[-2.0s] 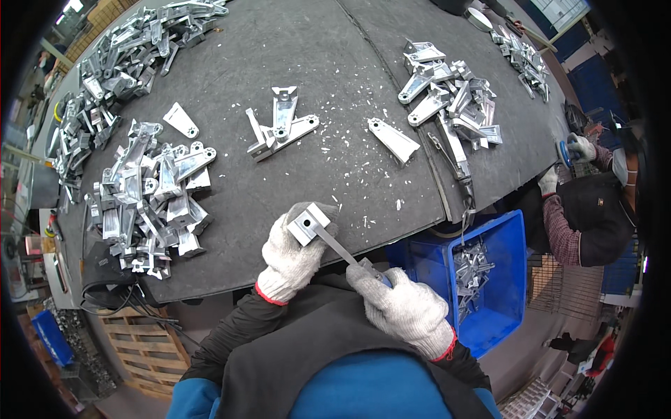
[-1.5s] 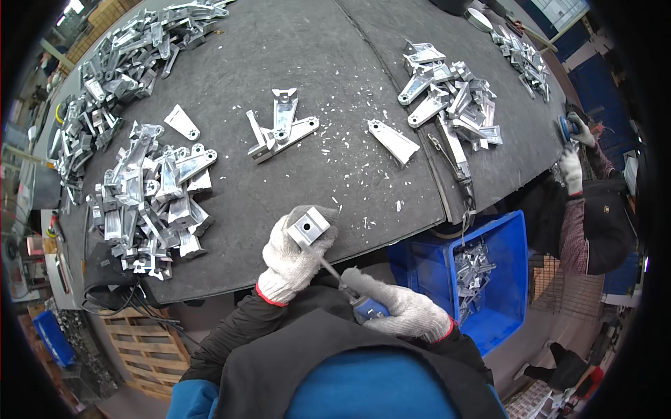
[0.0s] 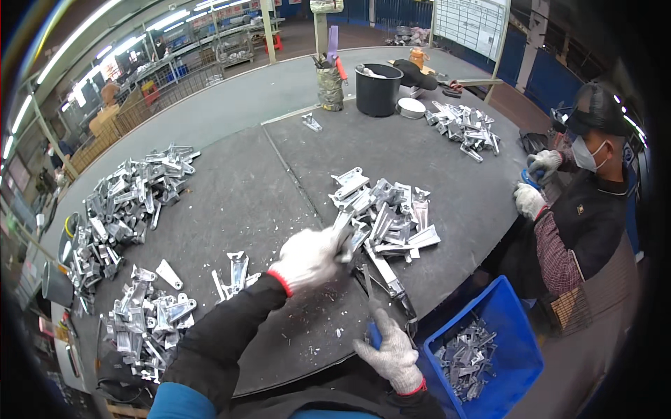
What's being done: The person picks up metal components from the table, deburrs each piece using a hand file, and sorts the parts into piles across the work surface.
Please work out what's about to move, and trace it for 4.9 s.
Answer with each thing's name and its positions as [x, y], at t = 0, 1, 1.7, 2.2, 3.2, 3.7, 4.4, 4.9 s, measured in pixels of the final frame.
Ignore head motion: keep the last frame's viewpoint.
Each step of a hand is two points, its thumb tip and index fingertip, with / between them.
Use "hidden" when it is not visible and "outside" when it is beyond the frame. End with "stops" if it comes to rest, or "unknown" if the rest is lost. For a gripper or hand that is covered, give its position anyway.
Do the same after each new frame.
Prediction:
blue-handled file tool: [372, 309] [374, 306] [378, 300] [345, 347] [308, 376] [306, 383] [307, 380] [320, 369]
silver metal bracket: [218, 287] [222, 295] [229, 320] [236, 340] [273, 363] [274, 362] [277, 361] [283, 358]
left hand: [348, 260]/[351, 234] [238, 308]/[227, 271] [228, 333]/[242, 318] [272, 371]/[275, 343] [301, 370]/[289, 343] [298, 368]/[286, 344] [302, 369]/[287, 343] [298, 364]/[289, 341]
right hand: [355, 345]/[372, 304] [359, 342]/[374, 299] [365, 337]/[378, 290] [342, 387]/[342, 340] [327, 411]/[311, 375] [329, 411]/[297, 385] [330, 417]/[310, 381] [341, 398]/[311, 369]

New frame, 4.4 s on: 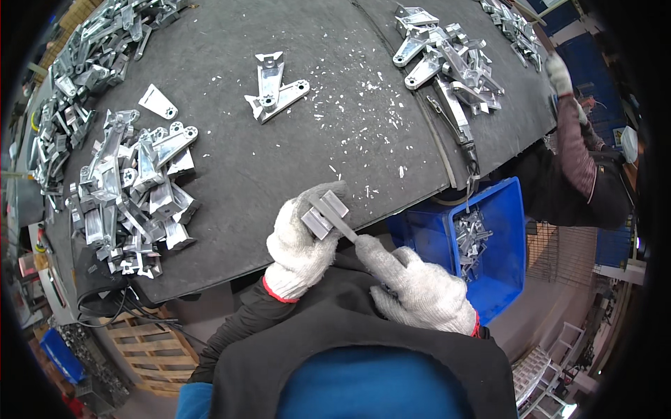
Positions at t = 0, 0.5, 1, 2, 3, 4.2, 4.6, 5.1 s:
blue-handled file tool: [360, 243] [380, 227] [380, 228] [361, 259] [365, 273] [390, 224] [402, 186] [403, 187]
silver metal bracket: [325, 215] [333, 209] [332, 203] [311, 213] [306, 216] [318, 197] [332, 142] [411, 32]
left hand: [346, 227]/[333, 188] [340, 219]/[334, 185] [350, 217]/[340, 183] [341, 218]/[322, 185] [339, 217]/[323, 185] [341, 208]/[333, 178] [361, 153]/[347, 132] [382, 59]/[383, 22]
right hand: [385, 297]/[365, 244] [400, 270]/[372, 226] [401, 267]/[365, 231] [387, 301]/[359, 261] [384, 313]/[365, 269] [388, 265]/[390, 235] [394, 248]/[407, 182] [401, 243]/[412, 182]

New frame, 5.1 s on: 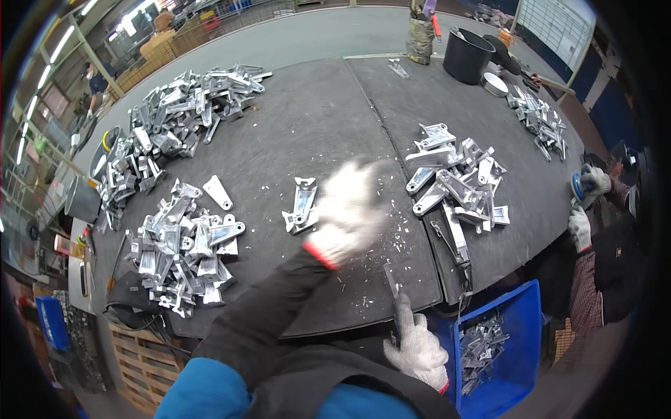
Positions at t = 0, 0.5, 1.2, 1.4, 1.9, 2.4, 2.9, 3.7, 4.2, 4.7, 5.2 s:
blue-handled file tool: [398, 299] [397, 303] [367, 329] [354, 332] [341, 328] [336, 350] [346, 331] [367, 319] [364, 317] [349, 342] [337, 353]
silver metal bracket: [304, 199] [322, 213] [302, 304] [311, 305] [318, 303] [319, 304] [323, 302] [333, 293] [322, 295] [311, 297] [312, 299]
left hand: [383, 194]/[384, 162] [319, 217]/[309, 202] [325, 313]/[307, 278] [333, 311]/[325, 279] [340, 307]/[336, 290] [341, 308]/[335, 292] [343, 308]/[338, 290] [345, 303]/[341, 285] [339, 304]/[334, 284] [335, 304]/[330, 286] [334, 306]/[330, 289]
right hand: [389, 344]/[407, 295] [384, 347]/[403, 300] [362, 370]/[374, 317] [358, 368]/[353, 325] [359, 362]/[339, 332] [347, 385]/[339, 335] [356, 374]/[347, 331] [374, 350]/[352, 320] [369, 354]/[356, 320] [358, 372]/[335, 346] [350, 385]/[337, 347]

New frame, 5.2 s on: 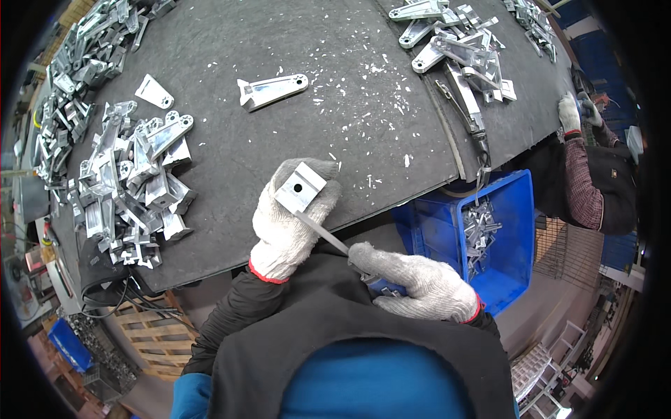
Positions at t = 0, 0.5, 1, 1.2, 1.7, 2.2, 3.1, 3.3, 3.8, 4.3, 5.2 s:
blue-handled file tool: [354, 258] [373, 228] [382, 209] [375, 211] [408, 175] [414, 178] [363, 210] [344, 225] [339, 228] [331, 240] [361, 212]
silver metal bracket: [300, 189] [308, 182] [299, 177] [299, 168] [416, 0] [415, 12] stops
silver metal bracket: [273, 90] [273, 90] [273, 90] [273, 90] [273, 90] [274, 113] [277, 200] [282, 199] [284, 199] [289, 198] [301, 187]
left hand: [336, 191]/[326, 168] [343, 185]/[332, 164] [332, 183]/[324, 161] [335, 175]/[323, 149] [465, 13]/outside [249, 150]/[254, 129] [314, 198]/[307, 175] [320, 199]/[313, 176] [321, 202]/[315, 179] [323, 202]/[317, 180] [329, 192]/[325, 169]
right hand: [378, 298]/[354, 250] [379, 265]/[374, 236] [376, 245]/[376, 221] [380, 246]/[373, 218] [401, 235]/[406, 175] [411, 226]/[412, 175] [372, 268]/[359, 207] [366, 279]/[345, 225] [372, 273]/[327, 234] [362, 306]/[326, 238] [385, 250]/[341, 219]

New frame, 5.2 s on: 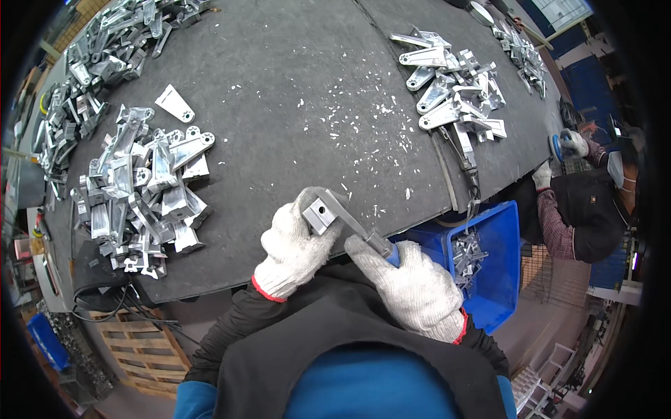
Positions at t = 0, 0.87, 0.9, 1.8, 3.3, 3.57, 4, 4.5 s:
blue-handled file tool: [368, 238] [346, 273] [347, 273] [361, 257] [394, 214] [382, 207] [384, 214] [389, 214]
silver metal bracket: [321, 213] [300, 223] [300, 223] [305, 217] [428, 49] [511, 55] [485, 50] [456, 56]
left hand: [340, 219]/[338, 198] [330, 226]/[322, 206] [330, 225]/[322, 206] [330, 222]/[323, 201] [436, 72]/[429, 56] [504, 79]/[514, 50] [481, 52]/[479, 26] [459, 76]/[444, 49]
right hand: [387, 272]/[351, 243] [372, 314]/[348, 269] [370, 314]/[345, 269] [379, 291]/[356, 261] [379, 247]/[387, 186] [378, 248]/[376, 195] [386, 252]/[377, 195] [379, 249]/[381, 195]

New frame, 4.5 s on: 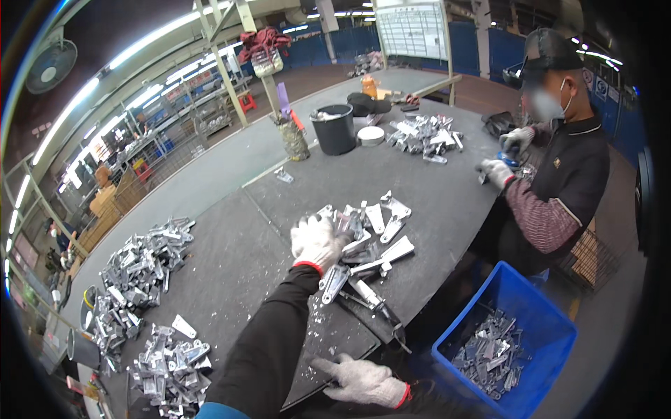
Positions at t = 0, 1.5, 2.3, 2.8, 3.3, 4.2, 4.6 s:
blue-handled file tool: [323, 367] [322, 357] [337, 365] [326, 363] [315, 359] [307, 306] [307, 306]
silver metal bracket: [331, 222] [185, 316] [293, 356] [281, 369] [303, 231] hidden hidden
left hand: [345, 234]/[325, 220] [173, 324]/[171, 291] [268, 308]/[284, 320] [278, 331]/[276, 337] [301, 233]/[300, 233] [260, 379]/[259, 373] [276, 383]/[273, 376]
right hand: [326, 391]/[309, 356] [324, 390]/[313, 353] [331, 391]/[314, 359] [332, 389]/[313, 355] [327, 391]/[308, 353] [374, 299]/[377, 267] [384, 287]/[388, 259]

